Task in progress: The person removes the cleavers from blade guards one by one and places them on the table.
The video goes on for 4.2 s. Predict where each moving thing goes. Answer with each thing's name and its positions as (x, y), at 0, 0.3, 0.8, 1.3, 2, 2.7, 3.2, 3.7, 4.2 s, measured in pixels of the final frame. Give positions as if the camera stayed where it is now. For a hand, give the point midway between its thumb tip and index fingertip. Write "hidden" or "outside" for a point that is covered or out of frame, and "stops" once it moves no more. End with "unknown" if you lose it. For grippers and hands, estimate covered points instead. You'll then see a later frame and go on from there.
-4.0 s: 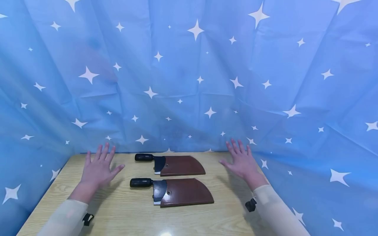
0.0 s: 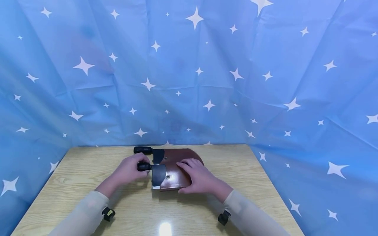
brown leather blade guard: (181, 177) (182, 177) (183, 177) (184, 177) (185, 176) (187, 177) (190, 178) stops
left hand: (153, 168) (154, 168) (154, 167) (153, 167) (150, 166) (151, 168) (147, 167) (146, 166) (143, 166)
right hand: (182, 177) (183, 176) (184, 177) (185, 177) (187, 176) (187, 177) (190, 178) stops

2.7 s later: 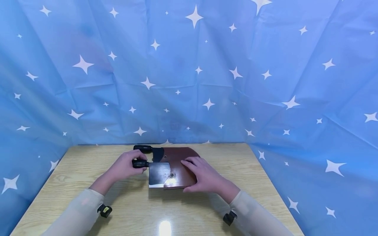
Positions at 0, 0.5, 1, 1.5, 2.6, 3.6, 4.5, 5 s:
black-handled cleaver: (158, 172) (155, 173) (154, 172) (152, 171) (149, 171) (142, 172) (134, 174) (133, 179)
brown leather blade guard: (186, 176) (189, 176) (189, 175) (191, 175) (194, 175) (196, 174) (200, 175) (202, 180)
left hand: (150, 166) (147, 165) (145, 164) (143, 164) (139, 165) (132, 165) (122, 167) (122, 172)
right hand: (187, 176) (190, 176) (190, 175) (191, 175) (194, 175) (196, 174) (203, 175) (205, 180)

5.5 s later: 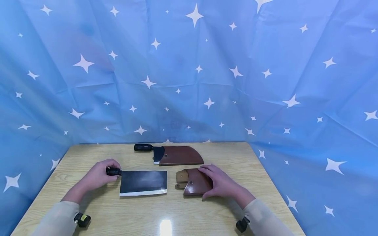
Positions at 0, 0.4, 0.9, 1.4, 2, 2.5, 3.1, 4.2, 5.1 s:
left hand: (123, 174) (124, 175) (124, 176) (125, 176) (132, 165) (143, 155) (150, 148) (156, 147) (157, 147)
right hand: (205, 183) (204, 184) (204, 184) (204, 184) (203, 175) (196, 162) (189, 156) (177, 155) (176, 155)

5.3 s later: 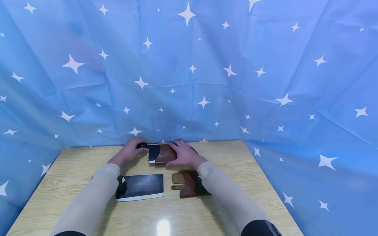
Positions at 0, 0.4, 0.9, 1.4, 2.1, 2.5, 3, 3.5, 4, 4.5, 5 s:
brown leather blade guard: (171, 153) (173, 152) (174, 153) (174, 152) (174, 152) (175, 152) (176, 151) (176, 151) (178, 152) stops
left hand: (152, 147) (152, 147) (152, 146) (152, 145) (152, 144) (152, 144) (150, 143) (149, 144) (148, 144) (146, 144) (145, 145)
right hand: (172, 154) (173, 154) (174, 153) (174, 153) (175, 152) (175, 152) (176, 152) (176, 152) (178, 152) stops

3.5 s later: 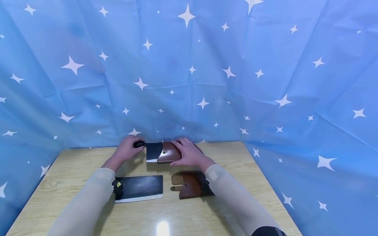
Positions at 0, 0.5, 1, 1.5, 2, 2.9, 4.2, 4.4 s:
brown leather blade guard: (175, 152) (178, 152) (180, 153) (180, 153) (180, 154) (182, 154) stops
left hand: (149, 145) (148, 144) (145, 145) (144, 146) (143, 146) stops
right hand: (176, 153) (178, 153) (180, 154) (181, 154) (181, 154) (182, 154) stops

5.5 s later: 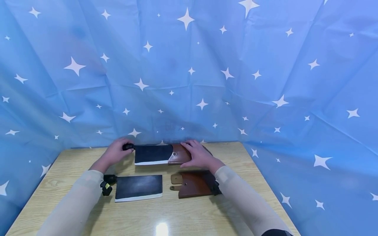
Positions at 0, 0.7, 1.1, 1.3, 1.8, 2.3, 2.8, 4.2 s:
black-handled cleaver: (146, 153) (146, 154) (144, 154) (144, 153) (143, 153) (141, 154) (137, 155) (133, 160)
brown leather blade guard: (185, 153) (186, 154) (187, 155) (187, 154) (188, 154) (191, 154) (193, 154) (194, 158)
left hand: (138, 147) (138, 147) (136, 147) (136, 148) (135, 147) (133, 148) (128, 150) (125, 153)
right hand: (185, 155) (186, 155) (187, 155) (187, 155) (189, 155) (191, 154) (193, 155) (194, 158)

